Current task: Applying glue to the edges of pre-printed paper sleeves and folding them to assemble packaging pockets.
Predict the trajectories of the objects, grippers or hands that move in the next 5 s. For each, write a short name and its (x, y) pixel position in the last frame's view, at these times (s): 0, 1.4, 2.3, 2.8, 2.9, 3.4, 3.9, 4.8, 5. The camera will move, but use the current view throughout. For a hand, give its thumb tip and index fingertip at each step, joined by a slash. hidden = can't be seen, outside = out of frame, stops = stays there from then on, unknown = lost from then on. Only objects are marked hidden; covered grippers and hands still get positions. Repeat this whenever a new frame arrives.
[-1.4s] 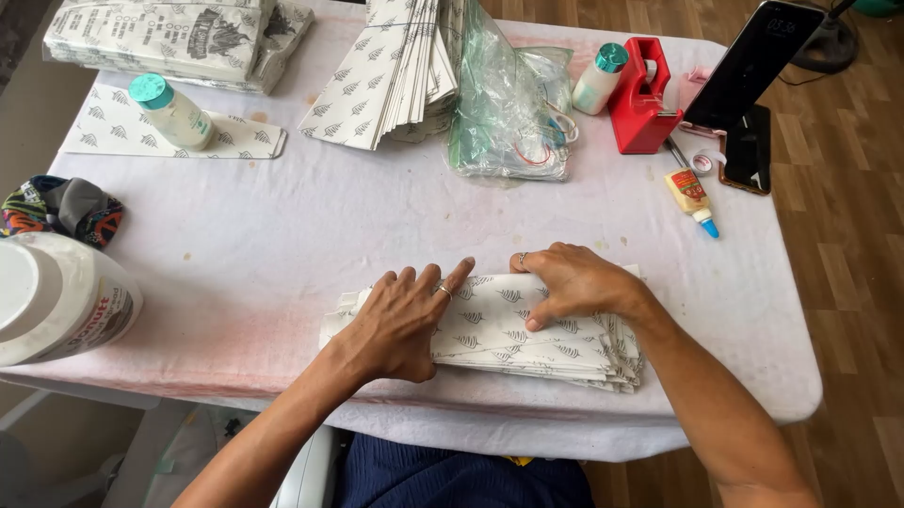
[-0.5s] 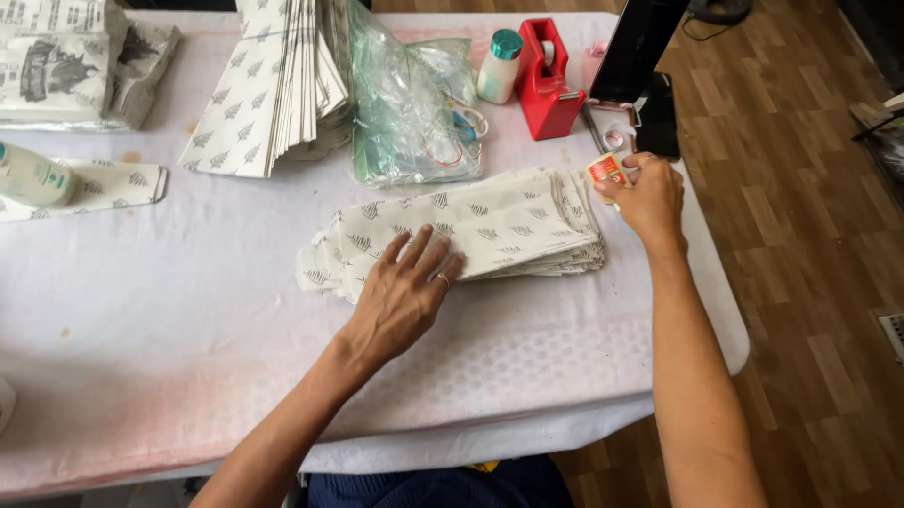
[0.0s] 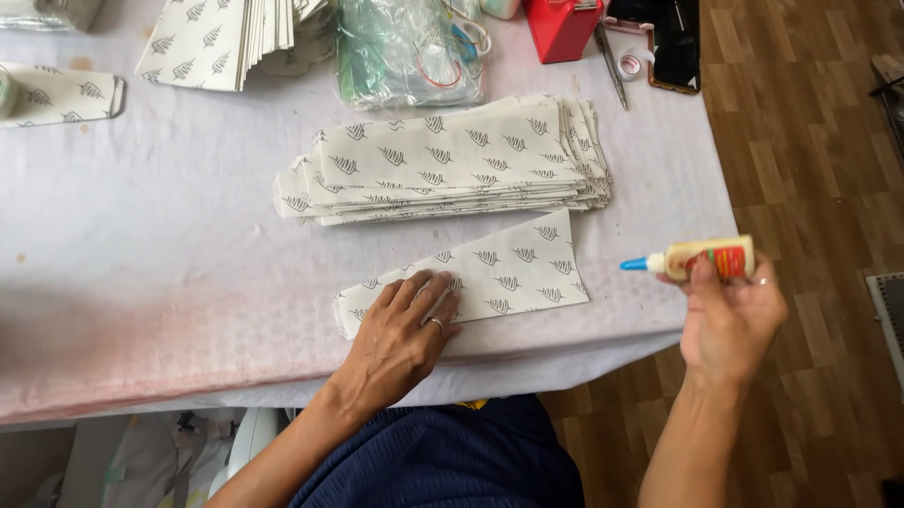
glue bottle with blue nozzle: (702, 260) (689, 324) (661, 311) (612, 310) (592, 310) (474, 320) (451, 314) (650, 277) (650, 277)
left hand: (456, 319)/(455, 295) (440, 281)/(431, 276) (439, 277)/(427, 275) (435, 281)/(433, 273) (433, 281)/(433, 270) (435, 269)/(431, 269) (445, 274)/(439, 269) (442, 322)/(441, 330) (440, 322)/(443, 324)
right hand: (699, 260)/(720, 256) (680, 324)/(707, 333) (656, 311)/(682, 308) (609, 311)/(637, 305) (589, 313)/(617, 305) (467, 327)/(488, 314) (454, 326)/(476, 304) (539, 312)/(532, 315) (538, 310)/(529, 310)

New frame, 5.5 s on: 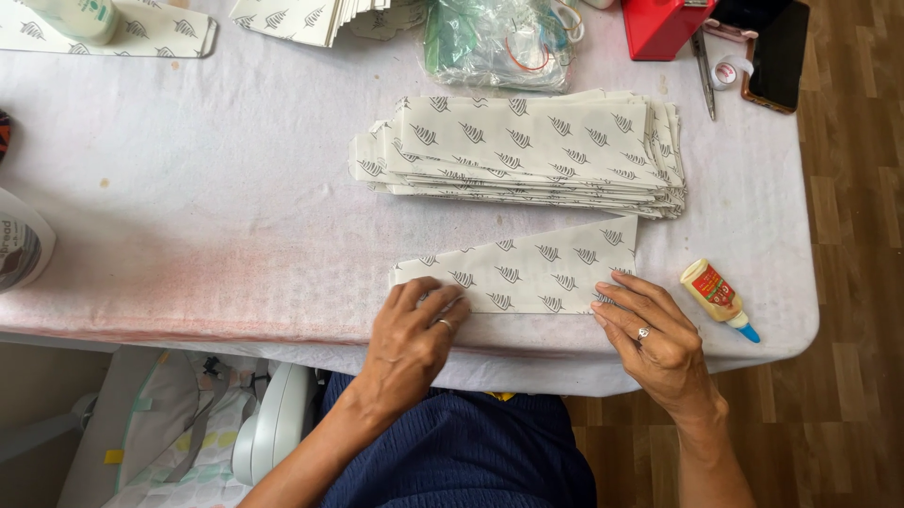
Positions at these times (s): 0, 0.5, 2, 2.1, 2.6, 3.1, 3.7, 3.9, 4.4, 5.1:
glue bottle with blue nozzle: (715, 295) (715, 295) (715, 295) (715, 295) (696, 282) (779, 327) (667, 325) (745, 334) (708, 330) (502, 314)
printed paper sleeve: (520, 272) (514, 274) (479, 308) (345, 251) (285, 232) stops
printed paper sleeve: hidden hidden (519, 142) (534, 176) (542, 280) (544, 279) (536, 281) (539, 279) (540, 281) (551, 280)
left hand: (457, 310)/(466, 309) (444, 318)/(465, 306) (427, 342)/(401, 343) (292, 271)/(272, 222) (363, 245)/(368, 229) (491, 317)/(492, 297) (478, 277)/(475, 282) (482, 278)/(472, 283) (486, 277)/(476, 275) (481, 271)/(478, 272)
right hand: (598, 310)/(591, 305) (571, 296)/(558, 281) (559, 198)/(557, 158) (592, 207)/(577, 195) (687, 284)/(696, 262) (778, 334)/(808, 322) (654, 325)/(685, 317) (741, 330)/(771, 336) (699, 326)/(723, 329) (496, 316)/(515, 308)

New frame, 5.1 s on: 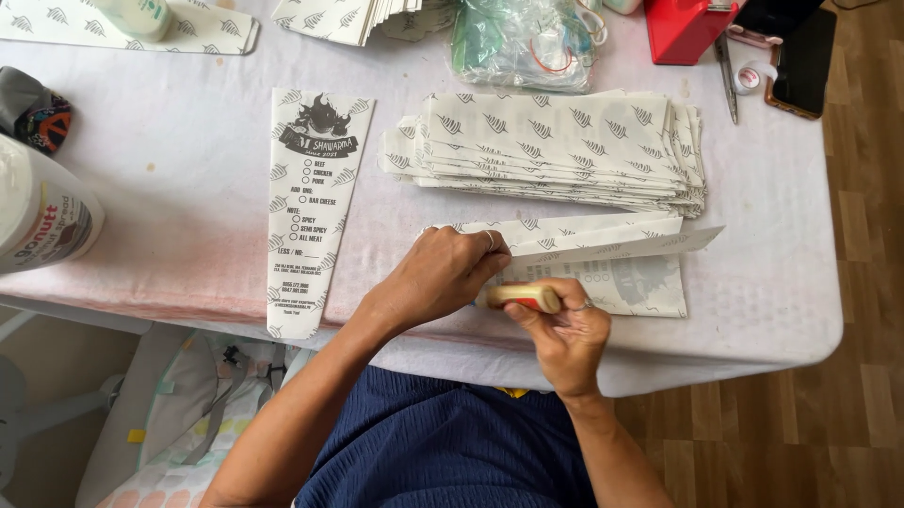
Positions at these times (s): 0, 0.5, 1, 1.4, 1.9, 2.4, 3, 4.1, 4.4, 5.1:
glue bottle with blue nozzle: (520, 296) (724, 295) (747, 295) (747, 295) (747, 295) (747, 295) (751, 293) (645, 299) (742, 315) (584, 290)
printed paper sleeve: (568, 271) (565, 277) (558, 270) (555, 269) (556, 273) (559, 304) (288, 199) (300, 217) stops
printed paper sleeve: (551, 231) (551, 231) (551, 231) (551, 231) (551, 231) (551, 231) (551, 231) (553, 253) (547, 255) (542, 252)
left hand: (500, 257)/(496, 260) (506, 300)/(500, 294) (489, 301)/(489, 304) (491, 305)/(492, 303) (556, 343)/(512, 244) (515, 331)/(559, 303) (260, 231)/(234, 215) (492, 256)/(483, 263) (488, 248)/(485, 249) (496, 239)/(490, 236)
right hand: (512, 305)/(531, 297) (739, 284)/(754, 258) (634, 310)/(626, 313) (559, 293)/(567, 237) (598, 302)/(641, 229) (700, 289)/(703, 243) (732, 283)/(757, 261) (631, 307)/(665, 294) (738, 317)/(782, 312) (585, 297)/(613, 284)

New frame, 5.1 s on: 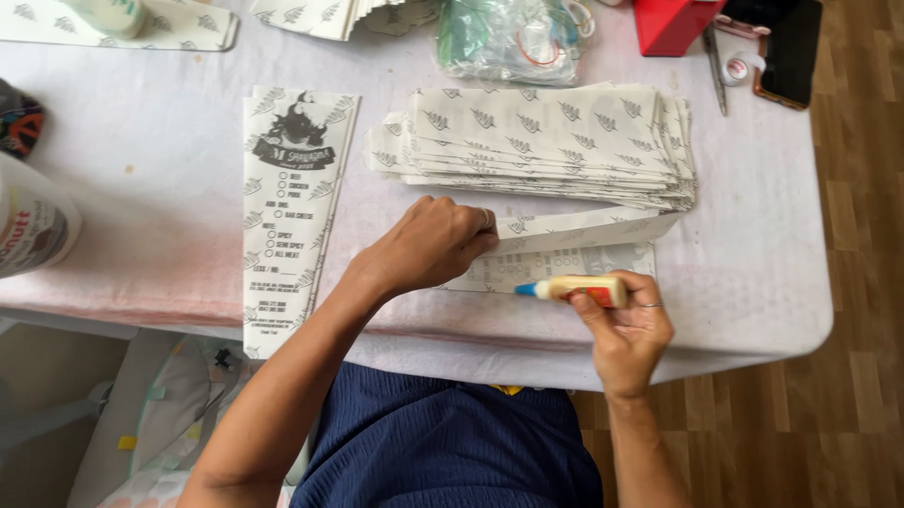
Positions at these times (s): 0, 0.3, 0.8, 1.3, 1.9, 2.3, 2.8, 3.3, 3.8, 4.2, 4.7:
glue bottle with blue nozzle: (581, 289) (488, 279) (529, 339) (663, 348) (644, 348) (734, 320) (627, 295) (719, 319) (673, 309) (511, 274) (516, 324)
printed paper sleeve: (537, 251) (541, 254) (535, 257) (538, 265) (302, 203) (287, 219) stops
printed paper sleeve: hidden hidden (494, 226) (494, 226) (494, 226) (537, 254) stops
left hand: (491, 238)/(484, 235) (492, 239)/(480, 241) (489, 333)/(499, 281) (491, 344)/(500, 298) (276, 253)/(273, 239) (491, 278)/(494, 254) (490, 247)/(474, 261) (490, 233)/(478, 236) (489, 230)/(471, 237) (497, 226)/(478, 228) (485, 303)/(494, 268)
right hand: (580, 295)/(609, 282) (494, 283)/(516, 268) (538, 345)/(533, 329) (677, 348)/(673, 307) (657, 347)/(636, 331) (735, 324)/(758, 326) (617, 301)/(648, 291) (716, 317)/(749, 318) (670, 310)/(701, 305) (510, 278)/(533, 265) (525, 325)/(526, 304)

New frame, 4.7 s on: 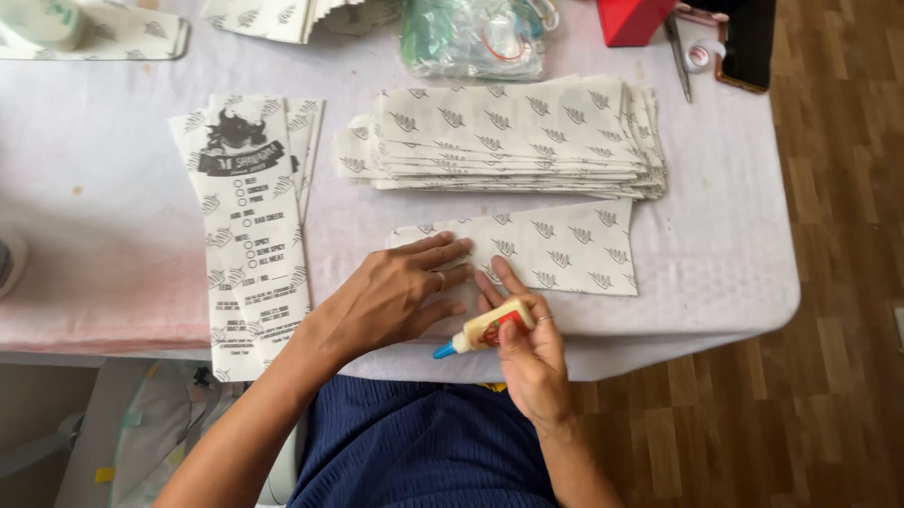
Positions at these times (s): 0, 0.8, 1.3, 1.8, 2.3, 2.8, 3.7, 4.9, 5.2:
glue bottle with blue nozzle: (493, 326) (691, 299) (685, 263) stops
printed paper sleeve: (516, 251) (503, 261) (503, 264) (504, 265) (504, 265) (504, 267) (515, 272) (497, 256) (258, 117)
left hand: (462, 305)/(469, 268) (445, 293)/(454, 290) (449, 297)/(457, 300) (448, 297)/(457, 298) (466, 326)/(482, 300) (480, 340)/(483, 302) (500, 288)/(510, 232) (377, 309)/(428, 270) (229, 229)/(217, 140)
right hand: (504, 325)/(504, 303) (668, 294)/(680, 288) (599, 307)/(596, 304) (600, 305)/(601, 310) (543, 356)/(553, 298) (576, 293)/(573, 264) (527, 311)/(560, 227) (545, 174)/(539, 118) (549, 177)/(554, 115)

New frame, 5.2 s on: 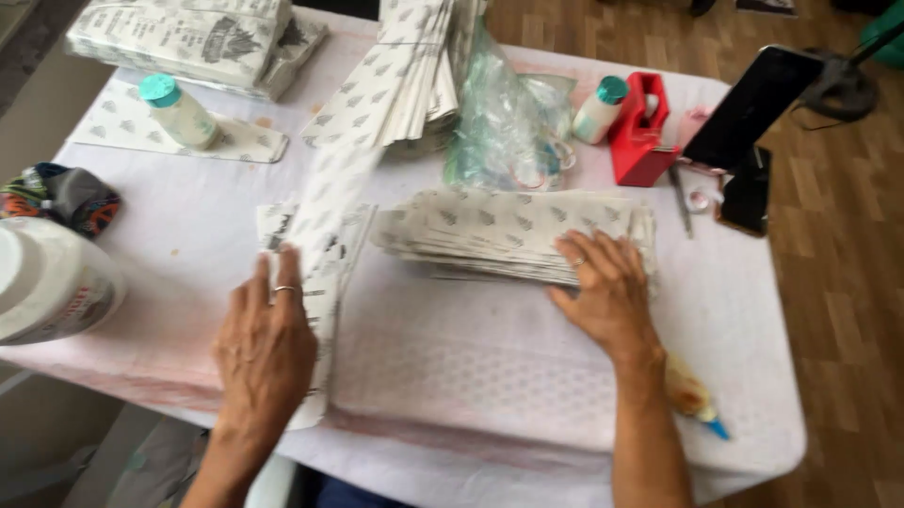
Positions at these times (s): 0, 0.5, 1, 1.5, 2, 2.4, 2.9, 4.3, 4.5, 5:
glue bottle with blue nozzle: (689, 391) (689, 391) (689, 391) (690, 377) (639, 406) (643, 392) (661, 397) (524, 373) (465, 366) (507, 412)
printed paper sleeve: (318, 233) (320, 280) (301, 304) stops
printed paper sleeve: hidden (534, 231) (525, 313) (503, 341) stops
left hand: (278, 315)/(285, 247) (346, 313)/(324, 288) (464, 341)/(465, 315) (476, 379)/(476, 355) (467, 343)/(462, 345) (466, 336)/(463, 329) (472, 330)/(451, 337) (471, 325)/(458, 323) (473, 321)/(461, 321) (450, 404)/(482, 371)
right hand: (554, 290)/(559, 240) (583, 265)/(576, 248) (573, 338)/(554, 332) (669, 395)/(701, 352) (626, 407)/(652, 397) (628, 388)/(650, 382) (654, 391)/(669, 389) (506, 372)/(521, 361) (446, 371)/(460, 359) (507, 415)/(496, 398)

